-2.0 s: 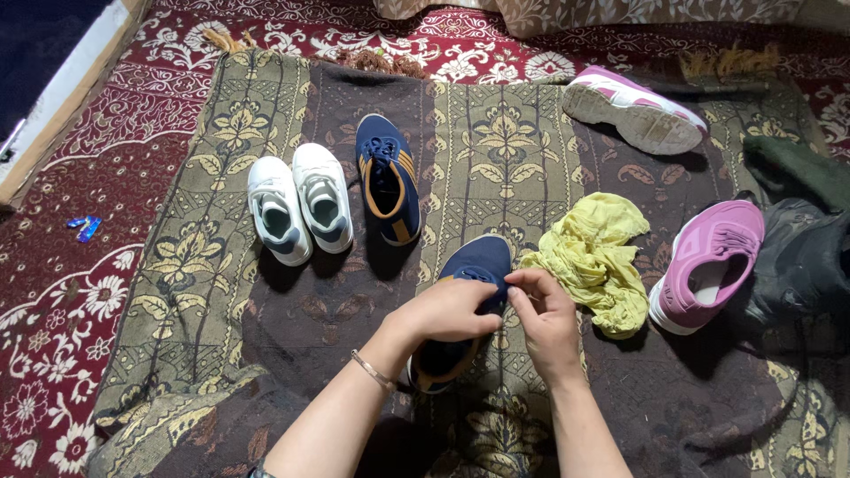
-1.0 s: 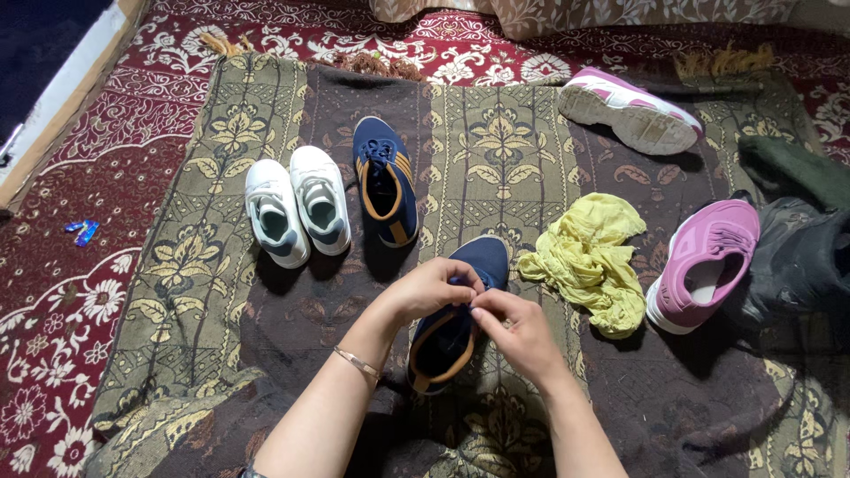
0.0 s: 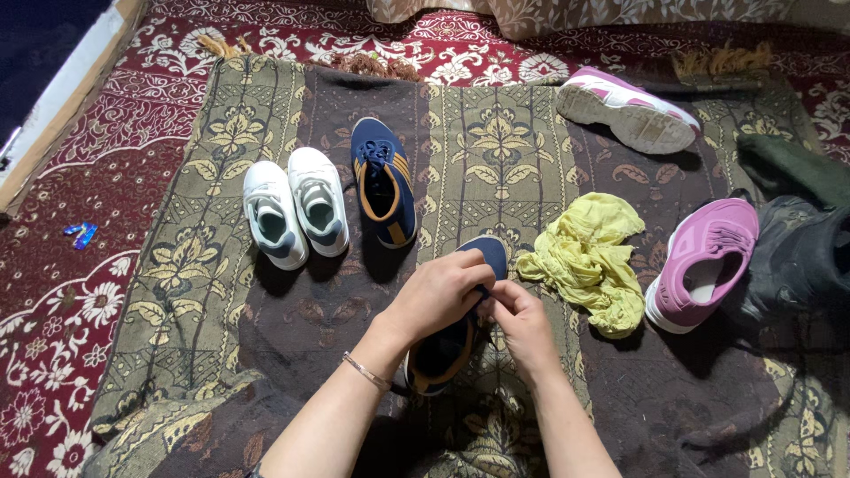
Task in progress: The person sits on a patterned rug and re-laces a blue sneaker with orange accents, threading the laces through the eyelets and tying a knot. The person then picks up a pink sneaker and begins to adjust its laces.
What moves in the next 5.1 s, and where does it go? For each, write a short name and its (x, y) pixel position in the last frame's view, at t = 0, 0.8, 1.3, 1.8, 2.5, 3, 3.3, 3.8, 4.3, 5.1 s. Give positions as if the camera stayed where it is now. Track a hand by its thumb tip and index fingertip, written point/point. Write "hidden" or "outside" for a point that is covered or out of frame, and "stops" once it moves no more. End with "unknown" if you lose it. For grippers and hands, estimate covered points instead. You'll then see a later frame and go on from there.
blue sneaker with orange accents: (457, 317) (455, 317) (454, 276) (456, 182) (442, 191) stops
pink sneaker: (704, 264) (704, 264) (704, 264) (704, 264) (704, 264) (558, 204) (552, 213) (497, 237) (488, 277) (488, 324)
yellow cloth: (588, 262) (588, 262) (588, 262) (588, 262) (588, 262) (588, 262) (588, 262) (588, 262) (588, 262) (603, 280)
left hand: (482, 295)/(478, 287) (453, 310)/(449, 297) (436, 273)/(438, 260) (465, 202)/(451, 181) (558, 248)/(553, 206) (556, 265)/(550, 223) (556, 269)/(539, 232) (513, 284)/(493, 239) (501, 315)/(481, 268) (506, 371)/(480, 310)
right hand: (485, 296)/(478, 291) (500, 316)/(505, 314) (490, 289)/(492, 263) (486, 189)/(482, 171) (575, 248)/(593, 223) (562, 252)/(581, 238) (556, 260)/(573, 241) (516, 272)/(532, 246) (503, 301)/(518, 271) (568, 303)/(564, 286)

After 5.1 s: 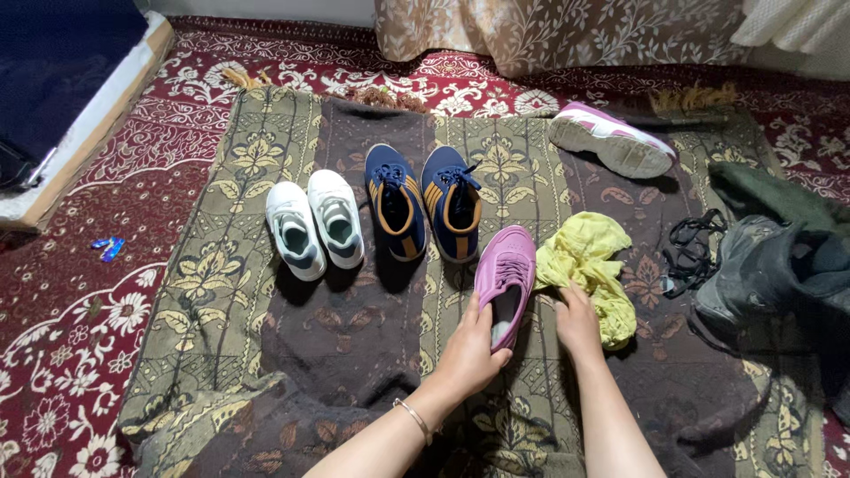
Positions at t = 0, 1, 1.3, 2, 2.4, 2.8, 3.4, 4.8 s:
pink sneaker: (505, 284) (504, 321) (509, 330) (507, 330) (512, 322) (516, 296) (522, 279) (503, 302)
yellow cloth: (588, 272) (554, 291) (556, 299) (549, 292) (552, 298) (565, 292) stops
pale gray insole: hidden hidden hidden hidden (513, 366) (508, 342) hidden hidden
left hand: (508, 355)/(484, 304) (484, 326)/(503, 294) (497, 348)/(509, 310) (493, 352)/(507, 305) (487, 336)/(485, 291) (482, 319)/(487, 288) (486, 316)/(489, 299) (492, 312)/(490, 295)
right hand: (559, 301)/(555, 287) (564, 286)/(563, 271) (511, 307)/(507, 291) (527, 298)/(521, 293) (564, 285)/(563, 280) (521, 297)/(519, 289) (520, 296)/(521, 294) (506, 354)/(499, 340)

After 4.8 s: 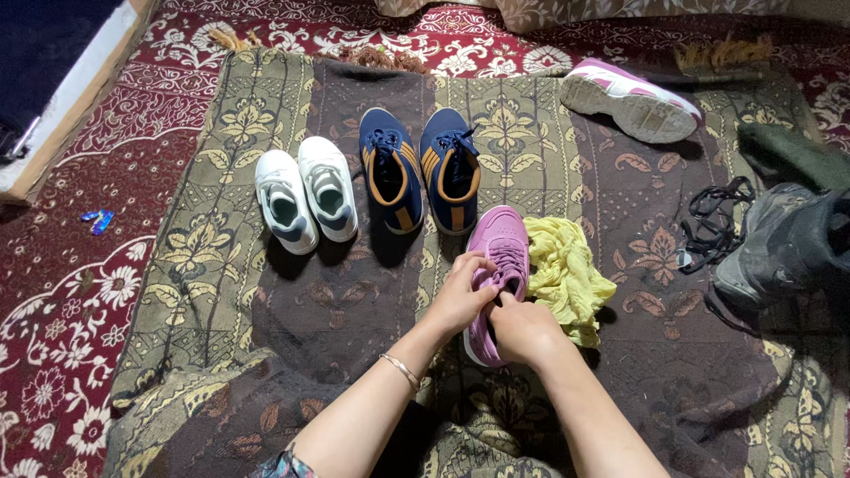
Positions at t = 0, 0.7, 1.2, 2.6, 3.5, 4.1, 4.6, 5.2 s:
pink sneaker: (497, 279) (500, 285) (508, 278) (510, 283) (513, 285) (517, 283) stops
left hand: (492, 291)/(491, 273) (499, 303)/(474, 259) (512, 309)/(484, 269) (495, 308)/(495, 276) (503, 295)/(498, 277) (510, 296)/(499, 276) (492, 285)/(498, 274) (497, 335)/(487, 275)
right hand: (507, 335)/(500, 319) (498, 351)/(515, 317) (511, 340)/(513, 315) (502, 337)/(508, 312) (500, 344)/(488, 331) (509, 346)/(495, 332) (499, 334)/(506, 321) (502, 298)/(513, 316)

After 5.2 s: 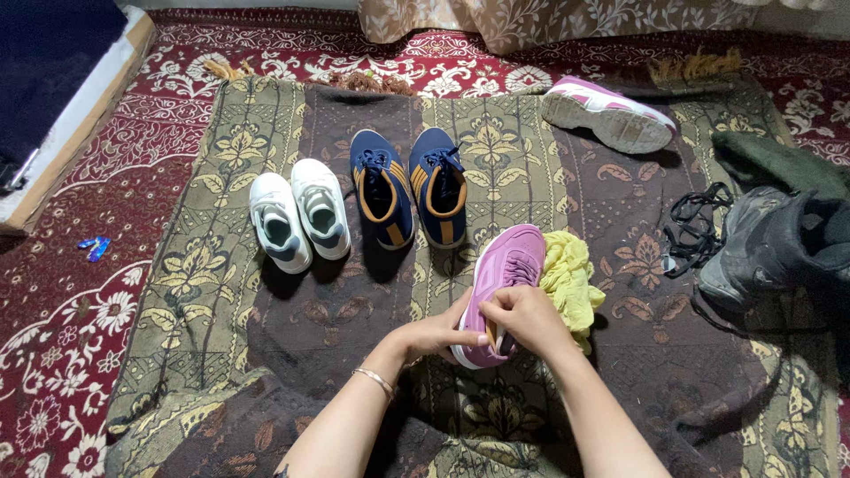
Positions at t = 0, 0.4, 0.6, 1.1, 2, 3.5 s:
pink sneaker: (502, 292) (514, 284) (508, 281) (500, 269) (497, 269) (485, 266)
pale gray insole: (497, 333) (523, 321) (506, 316) (495, 298) (493, 288) (556, 236)
left hand: (480, 343)/(470, 286) (484, 340)/(481, 293) (484, 323)/(474, 290) (475, 308)/(466, 279) (474, 300)/(466, 285) (443, 290)/(455, 292)
right hand: (484, 307)/(496, 325) (508, 281)/(505, 295) (492, 283)/(498, 301) (478, 315)/(498, 295) (484, 322)/(497, 315) (535, 298)/(577, 245)

